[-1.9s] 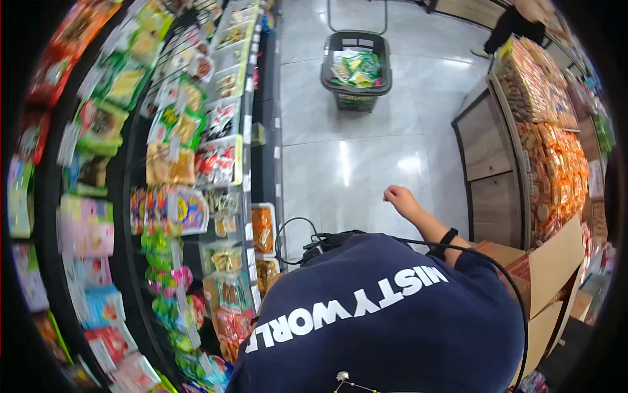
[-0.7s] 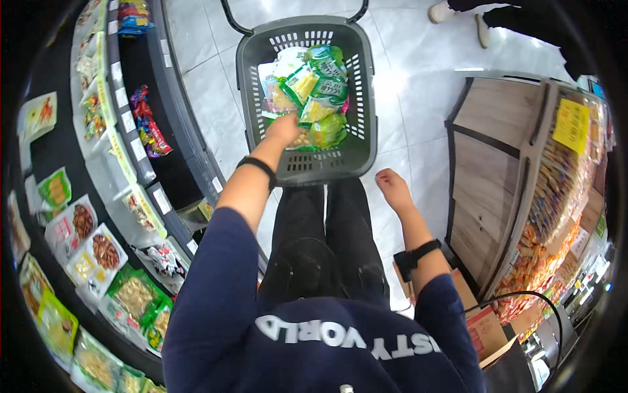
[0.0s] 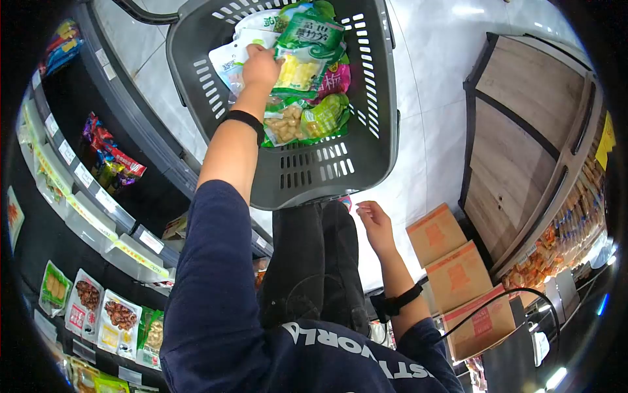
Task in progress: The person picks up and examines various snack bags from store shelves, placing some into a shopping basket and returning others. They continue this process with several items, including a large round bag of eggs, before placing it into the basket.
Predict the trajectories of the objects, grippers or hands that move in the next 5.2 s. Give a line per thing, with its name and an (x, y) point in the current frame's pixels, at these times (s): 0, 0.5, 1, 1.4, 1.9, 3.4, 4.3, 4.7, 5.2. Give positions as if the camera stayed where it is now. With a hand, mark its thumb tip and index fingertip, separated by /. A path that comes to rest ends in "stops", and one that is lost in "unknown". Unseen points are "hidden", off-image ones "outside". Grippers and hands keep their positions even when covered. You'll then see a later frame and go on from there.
green bamboo shoot bags: (306, 56) (397, 291) outside outside outside outside outside outside outside
left hand: (281, 62)/(273, 57) (364, 379)/(382, 365) outside outside outside outside outside outside outside
right hand: (362, 211)/(360, 205) (385, 301)/(399, 257) outside outside outside outside outside outside (295, 377)/(298, 368)

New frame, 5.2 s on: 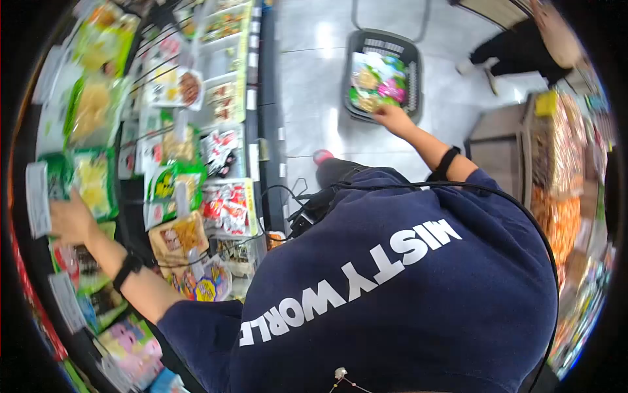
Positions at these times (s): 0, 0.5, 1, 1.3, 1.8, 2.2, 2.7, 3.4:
white and clear pork skin bag: (367, 75) (367, 75) (367, 75) (372, 76) (404, 96) (400, 110) (397, 111) (405, 110)
left hand: (70, 186)/(53, 203) (293, 174)/(286, 164) (365, 80)/(364, 78) (369, 77)/(367, 68) (391, 82)/(391, 83) (370, 98)/(364, 88) (372, 95)/(370, 81) (378, 92)/(373, 88)
right hand: (374, 118)/(376, 118) (449, 171)/(450, 174) (417, 102)/(416, 104) (395, 122)/(393, 123) (405, 99)/(408, 102) (407, 109)/(404, 109) (403, 109)/(401, 110) (411, 110)/(410, 110)

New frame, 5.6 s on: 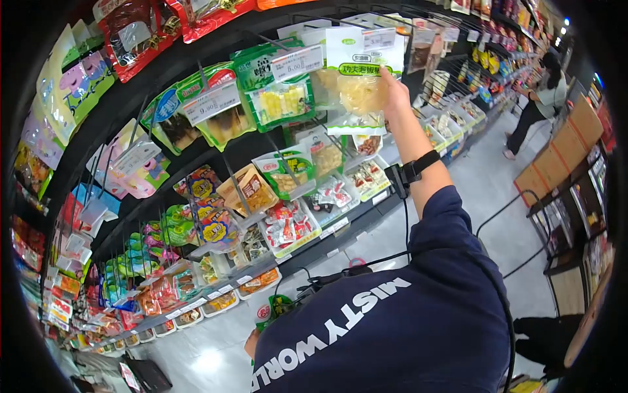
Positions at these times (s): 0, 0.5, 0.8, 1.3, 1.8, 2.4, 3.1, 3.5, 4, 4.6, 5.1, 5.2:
white and clear pork skin bag: (359, 81) (349, 70) (363, 72) (363, 83) (371, 76) (376, 76) (381, 76) (387, 80) (391, 79) (371, 74) (338, 80) (338, 80)
green and white crispy bone snack bag: hidden hidden hidden hidden (289, 299) (292, 304) (294, 303) (296, 303) (294, 300) (293, 300) (239, 301) (232, 291)
right hand: (381, 71)/(377, 75) (372, 56)/(371, 64) (378, 59)/(377, 63) (381, 70)/(385, 82) (390, 70)/(387, 75) (394, 65)/(385, 62) (394, 62)/(387, 59) (399, 62)/(392, 61) (402, 62)/(395, 61) (382, 56)/(378, 58) (317, 149)/(318, 126) (297, 198)/(287, 174)

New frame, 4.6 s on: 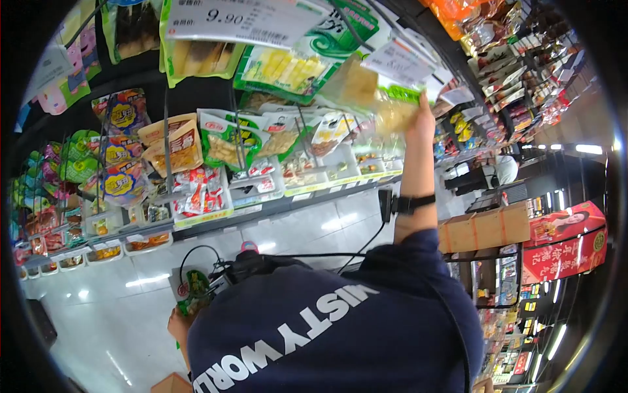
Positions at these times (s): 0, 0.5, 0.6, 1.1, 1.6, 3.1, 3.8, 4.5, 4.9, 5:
white and clear pork skin bag: (397, 100) (365, 86) stops
green and white crispy bone snack bag: (192, 292) (142, 301) (137, 293) (204, 262) (337, 252) (246, 210) (251, 202) (253, 197) stops
left hand: (196, 311)/(181, 311) (156, 332)/(138, 329) (150, 328)/(127, 320) (198, 304)/(172, 269) (314, 266)/(312, 239) (241, 187)/(237, 180) (237, 175)/(242, 175) (244, 172)/(238, 171) (245, 170)/(240, 167) (245, 169)/(242, 165)
right hand: (424, 95)/(414, 91) (313, 162)/(327, 132) (260, 216)/(258, 177) (252, 295)/(237, 241) (354, 263)/(350, 248) (259, 205)/(255, 196) (263, 189)/(261, 180) (261, 183)/(259, 173) stops

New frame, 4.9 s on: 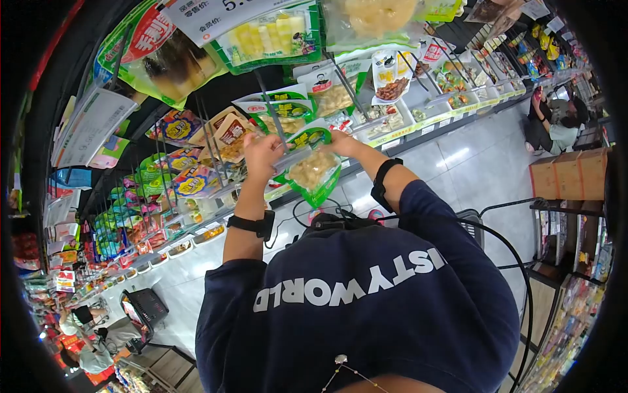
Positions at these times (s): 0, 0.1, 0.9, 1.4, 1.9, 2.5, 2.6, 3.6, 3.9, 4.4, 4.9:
green and white crispy bone snack bag: (311, 167) (313, 164) (285, 126) (281, 118) stops
pink plum snack bag: hidden hidden hidden hidden (440, 265) (440, 265) (440, 265) (440, 265) (440, 265) (440, 262) (472, 331)
round green and blue plum bag: hidden hidden hidden hidden (452, 254) (452, 254) (452, 254) (458, 281) (440, 294) (443, 321) (452, 348)
round green and blue plum bag: hidden hidden hidden hidden (459, 251) (459, 251) (459, 251) (462, 280) (441, 288) (441, 307) hidden
left hand: (287, 145)/(281, 145) (286, 145)/(281, 143) (284, 164)/(282, 153) (279, 211)/(281, 205) (346, 229)/(348, 229) (451, 243)/(452, 241) (454, 246)/(456, 245) (460, 273)/(460, 275) (448, 273)/(446, 271) (434, 254)/(435, 250) (466, 317)/(467, 312)
right hand: (320, 150)/(316, 140) (319, 148)/(316, 139) (298, 118)/(298, 115) (313, 160)/(321, 158) (424, 285)/(422, 286) (421, 312)/(419, 310) (425, 307)/(424, 305) (441, 297)/(445, 302) (441, 303)/(438, 300) (444, 320)/(443, 315) (463, 352)/(461, 344)

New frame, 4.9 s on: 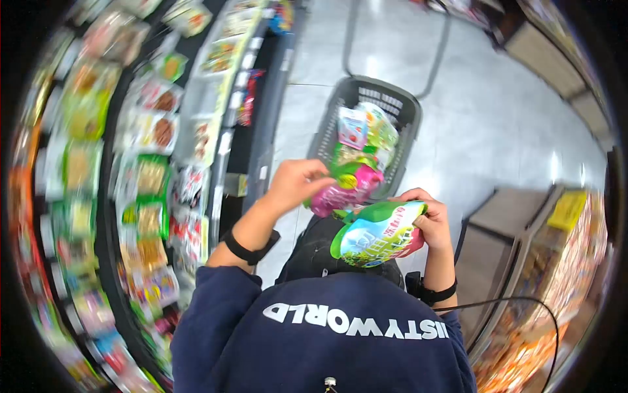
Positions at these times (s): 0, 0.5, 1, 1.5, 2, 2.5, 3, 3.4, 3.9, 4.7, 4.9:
pink plum snack bag: (345, 189) (213, 359) (194, 380) (194, 363) (173, 343) (168, 340) (169, 338) (158, 328) stops
round green and blue plum bag: (381, 234) (249, 356) (209, 381) (179, 347) (153, 354) (150, 358) (152, 363) (142, 354) (155, 369) (165, 370) (165, 370)
round green and blue plum bag: hidden hidden hidden hidden hidden hidden hidden hidden hidden (186, 389) (192, 377)
left hand: (331, 181)/(325, 176) (206, 363)/(199, 357) (187, 382)/(185, 380) (183, 366)/(183, 365) (167, 352)/(164, 350) (160, 348)/(158, 350) (161, 348)/(158, 350) (158, 341)/(150, 343) (177, 379)/(170, 373) (180, 386)/(179, 385) (180, 369)/(180, 367)
right hand: (414, 220)/(403, 211) (245, 349)/(240, 342) (197, 377)/(195, 372) (165, 342)/(166, 341) (141, 349)/(141, 345) (141, 356)/(141, 352) (143, 361)/(143, 357) (135, 354)/(135, 351) (146, 367)/(146, 365) (156, 368)/(154, 365) (155, 369)/(153, 366)

